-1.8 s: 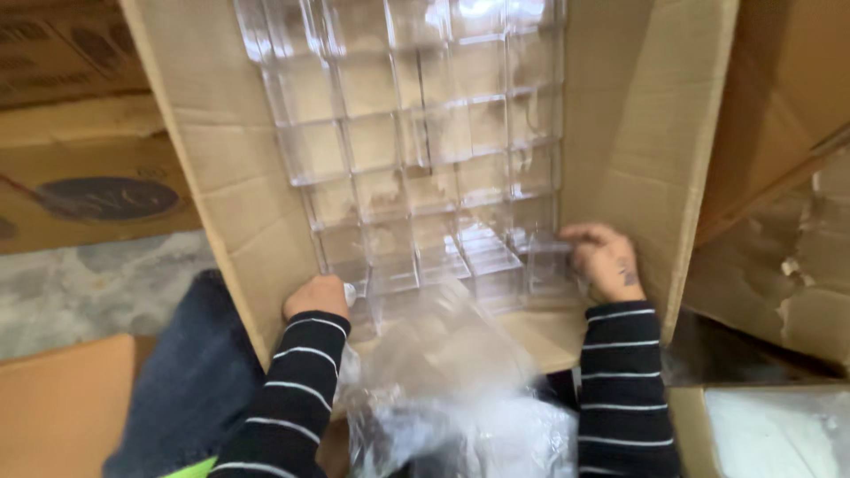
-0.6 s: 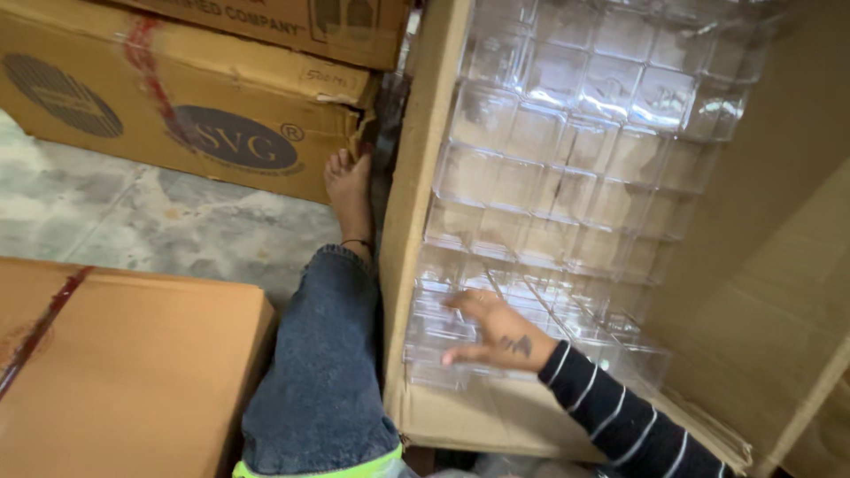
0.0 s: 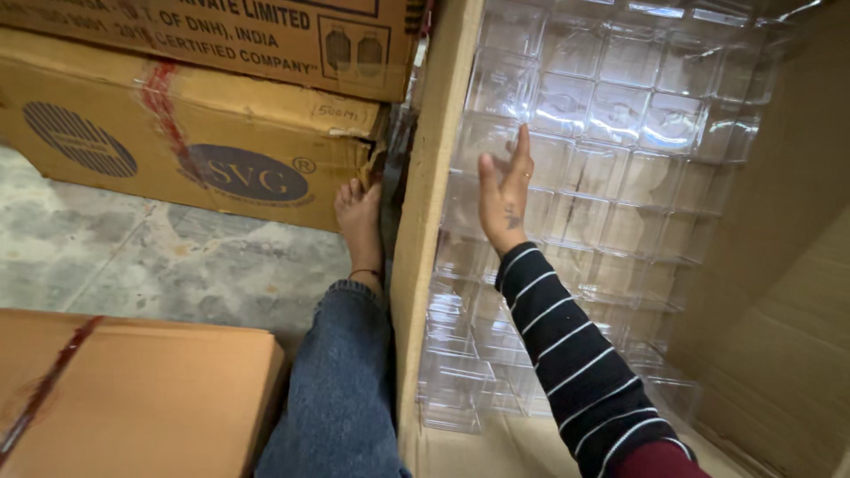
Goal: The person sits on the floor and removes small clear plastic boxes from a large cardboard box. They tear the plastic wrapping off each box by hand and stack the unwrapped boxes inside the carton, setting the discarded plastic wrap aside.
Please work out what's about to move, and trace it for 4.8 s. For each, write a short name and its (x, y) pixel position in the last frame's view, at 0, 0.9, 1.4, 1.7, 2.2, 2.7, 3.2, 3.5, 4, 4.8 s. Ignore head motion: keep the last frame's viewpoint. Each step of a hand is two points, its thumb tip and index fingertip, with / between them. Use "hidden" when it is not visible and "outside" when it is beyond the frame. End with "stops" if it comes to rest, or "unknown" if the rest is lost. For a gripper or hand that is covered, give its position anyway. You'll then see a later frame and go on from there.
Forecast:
clear plastic box: hidden (481, 260) (475, 249) (475, 259) (474, 260) (458, 307) (458, 307) (458, 307) (458, 307) hidden
clear plastic box: hidden hidden hidden hidden (683, 408) (662, 422) (517, 315) (498, 298) (501, 296) (526, 266)
left hand: (370, 192)/(378, 165) (377, 190)/(383, 163) (375, 188)/(382, 163) (375, 189)/(385, 159) (375, 188)/(384, 159) (381, 185)/(392, 155) (377, 190)/(386, 159) (376, 191)/(385, 163) (376, 196)/(384, 172) (374, 191)/(383, 161)
right hand: (483, 150)/(528, 119) (501, 312)/(512, 252) (485, 282)/(496, 243) (481, 280)/(494, 233) (497, 281)/(505, 229) (696, 440)/(658, 376) (499, 338)/(499, 281) (473, 322)/(473, 285) (480, 305)/(476, 293) (530, 289)/(518, 266)

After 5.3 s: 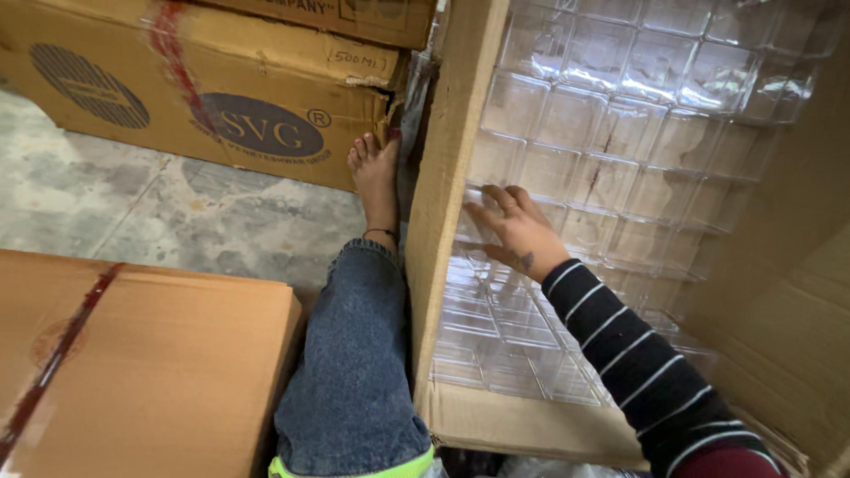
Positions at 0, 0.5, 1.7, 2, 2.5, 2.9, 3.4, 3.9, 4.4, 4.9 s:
clear plastic box: (485, 223) (488, 212) (754, 344) (685, 395) (703, 401) stops
thin clear plastic bag: hidden hidden outside outside outside (572, 470) (570, 466) (600, 477) (601, 468) (594, 461)
left hand: (385, 147)/(395, 121) (387, 147)/(396, 118) (505, 366)/(516, 350) outside/(554, 474) (620, 435)/(630, 399) (600, 391)/(594, 376) (591, 385)/(585, 371) (594, 357)/(594, 374) (578, 381)/(574, 379) (576, 386)/(561, 347)
right hand: (488, 253)/(467, 202) (488, 228)/(476, 193) (789, 361)/(763, 303) (721, 404)/(695, 359) (701, 459)/(669, 423) (648, 428)/(638, 421) (634, 422)/(619, 410) (633, 395)/(628, 420) (667, 380)/(649, 393) (639, 424)/(652, 365)

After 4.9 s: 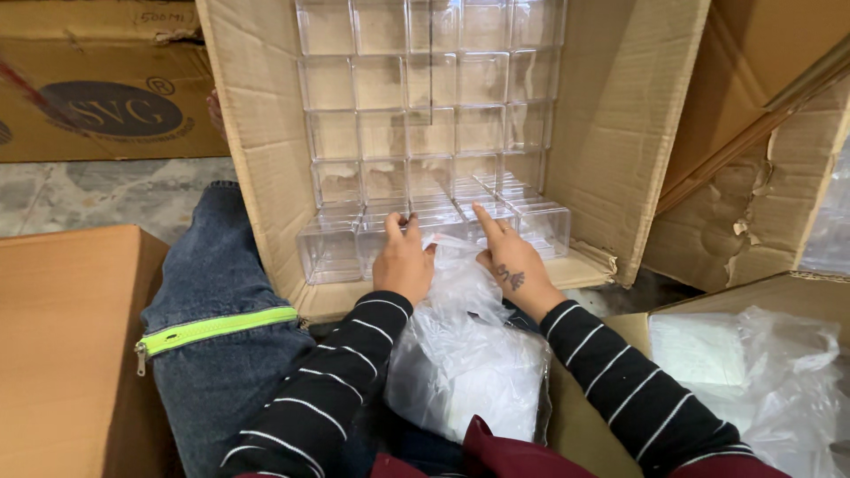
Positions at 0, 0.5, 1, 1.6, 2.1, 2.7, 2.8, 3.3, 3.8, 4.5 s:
clear plastic box: hidden hidden hidden hidden (432, 253) (432, 253) (432, 253) (440, 288) (420, 370) (431, 377)
thin clear plastic bag: (454, 299) (451, 295) (465, 283) (464, 315) (444, 340) (474, 402) (477, 411) (436, 381) (412, 415) (432, 452)
left hand: (434, 246)/(415, 218) (435, 243)/(421, 221) (408, 214)/(426, 228) (447, 237)/(443, 240) (464, 322)/(447, 273) (458, 377)/(461, 304) (476, 408)/(474, 311) (391, 358)/(405, 303) (380, 393)/(424, 329) (437, 436)/(427, 328)
right hand: (483, 258)/(477, 204) (480, 249)/(468, 220) (478, 238)/(468, 224) (483, 234)/(487, 221) (492, 252)/(480, 261) (509, 292)/(469, 306) (539, 290)/(493, 308) (454, 315)/(446, 285) (459, 373)/(449, 317) (461, 444)/(448, 328)

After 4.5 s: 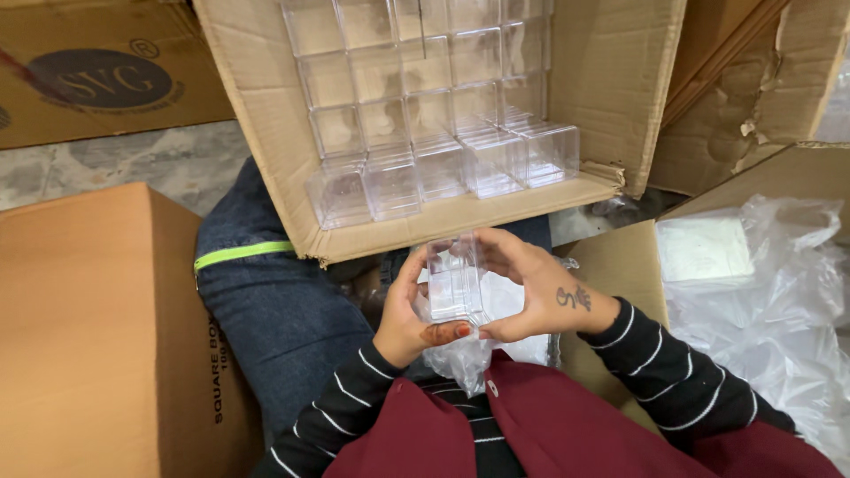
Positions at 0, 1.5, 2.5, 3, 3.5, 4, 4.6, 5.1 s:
clear plastic box: (454, 281) (467, 269) (470, 244) (470, 241) (471, 232) (491, 222) (463, 249) (454, 300)
thin clear plastic bag: (462, 348) (462, 324) (486, 303) (481, 305) (518, 311) (498, 307) (513, 305) (472, 322)
left hand: (466, 332)/(446, 244) (452, 285)/(438, 256) (422, 260)/(421, 257) (372, 248)/(388, 248) (424, 278)/(428, 272) (407, 275)/(412, 257) (421, 269)/(413, 259) (396, 255)/(405, 260)
right hand: (488, 335)/(466, 235) (466, 310)/(465, 228) (467, 277)/(484, 209) (501, 259)/(481, 203) (494, 255)/(504, 188) (497, 245)/(509, 195) (501, 253)/(464, 217) (464, 275)/(433, 248)

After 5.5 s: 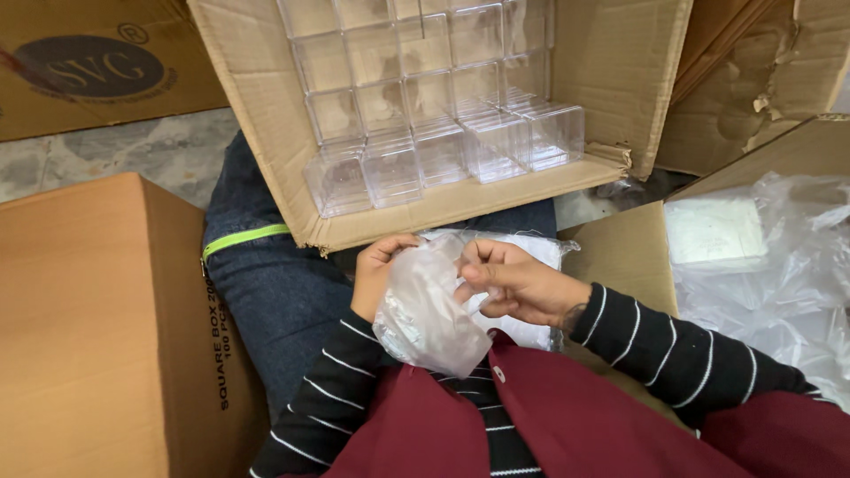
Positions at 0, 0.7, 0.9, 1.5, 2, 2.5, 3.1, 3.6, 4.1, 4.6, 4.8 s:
clear plastic box: (428, 325) (554, 382) (564, 411) (613, 324) hidden hidden hidden hidden hidden hidden hidden
thin clear plastic bag: (432, 308) (515, 322) (517, 342) (644, 291) (732, 304) stops
thin clear plastic bag: hidden hidden hidden (474, 273) (503, 289) (565, 216) (571, 213) (575, 212) (564, 211) (511, 272) (495, 271)
left hand: (418, 253)/(421, 243) (448, 217)/(452, 208) (454, 240)/(459, 236) (448, 244)/(438, 217) (463, 247)/(463, 222) (401, 249)/(401, 241) (394, 267)/(387, 264) (385, 284)/(381, 285) (417, 258)/(398, 266) (462, 292)/(456, 298) (392, 251)/(383, 259)
right hand: (470, 270)/(471, 268) (518, 206)/(501, 212) (507, 235)/(489, 243) (679, 223)/(681, 225) (675, 231)/(731, 184) (547, 220)/(529, 236) (548, 212)/(544, 242) (539, 224)/(523, 242) (533, 227)/(519, 248) (498, 322)/(473, 299) (487, 306)/(481, 301)

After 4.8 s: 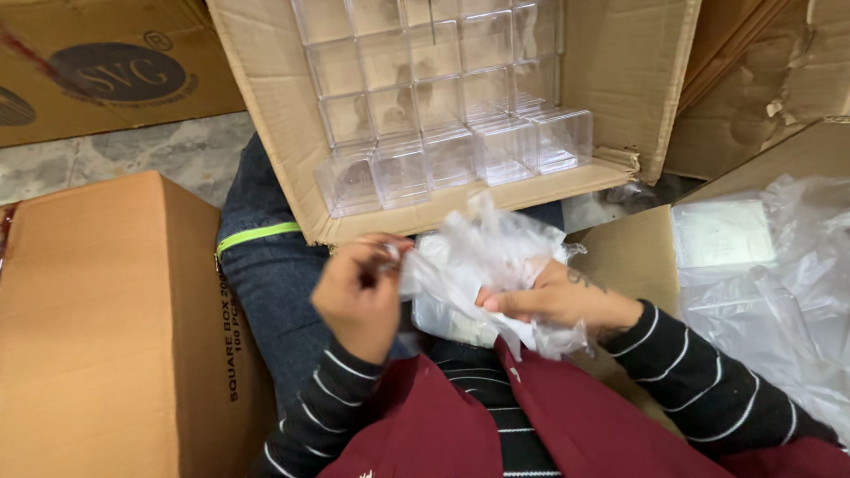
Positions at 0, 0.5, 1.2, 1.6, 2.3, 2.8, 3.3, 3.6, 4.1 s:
thin clear plastic bag: (498, 272) (489, 260) (479, 274) (450, 283) (449, 268) (458, 282) (466, 285) (459, 280) (438, 265)
left hand: (397, 250)/(388, 257) (431, 291)/(430, 286) (500, 297)/(499, 267) (458, 238)/(460, 232) (449, 247)/(441, 227) (466, 252)/(460, 247) (464, 251)/(468, 252) (410, 230)/(435, 245) (404, 232)/(407, 231)
right hand: (490, 307)/(485, 302) (515, 227)/(492, 265) (490, 288)/(470, 288) (470, 317)/(495, 320) (498, 242)/(492, 229) (491, 252)/(502, 270) (489, 260)/(490, 267) (508, 233)/(490, 250) (491, 212)/(493, 220)

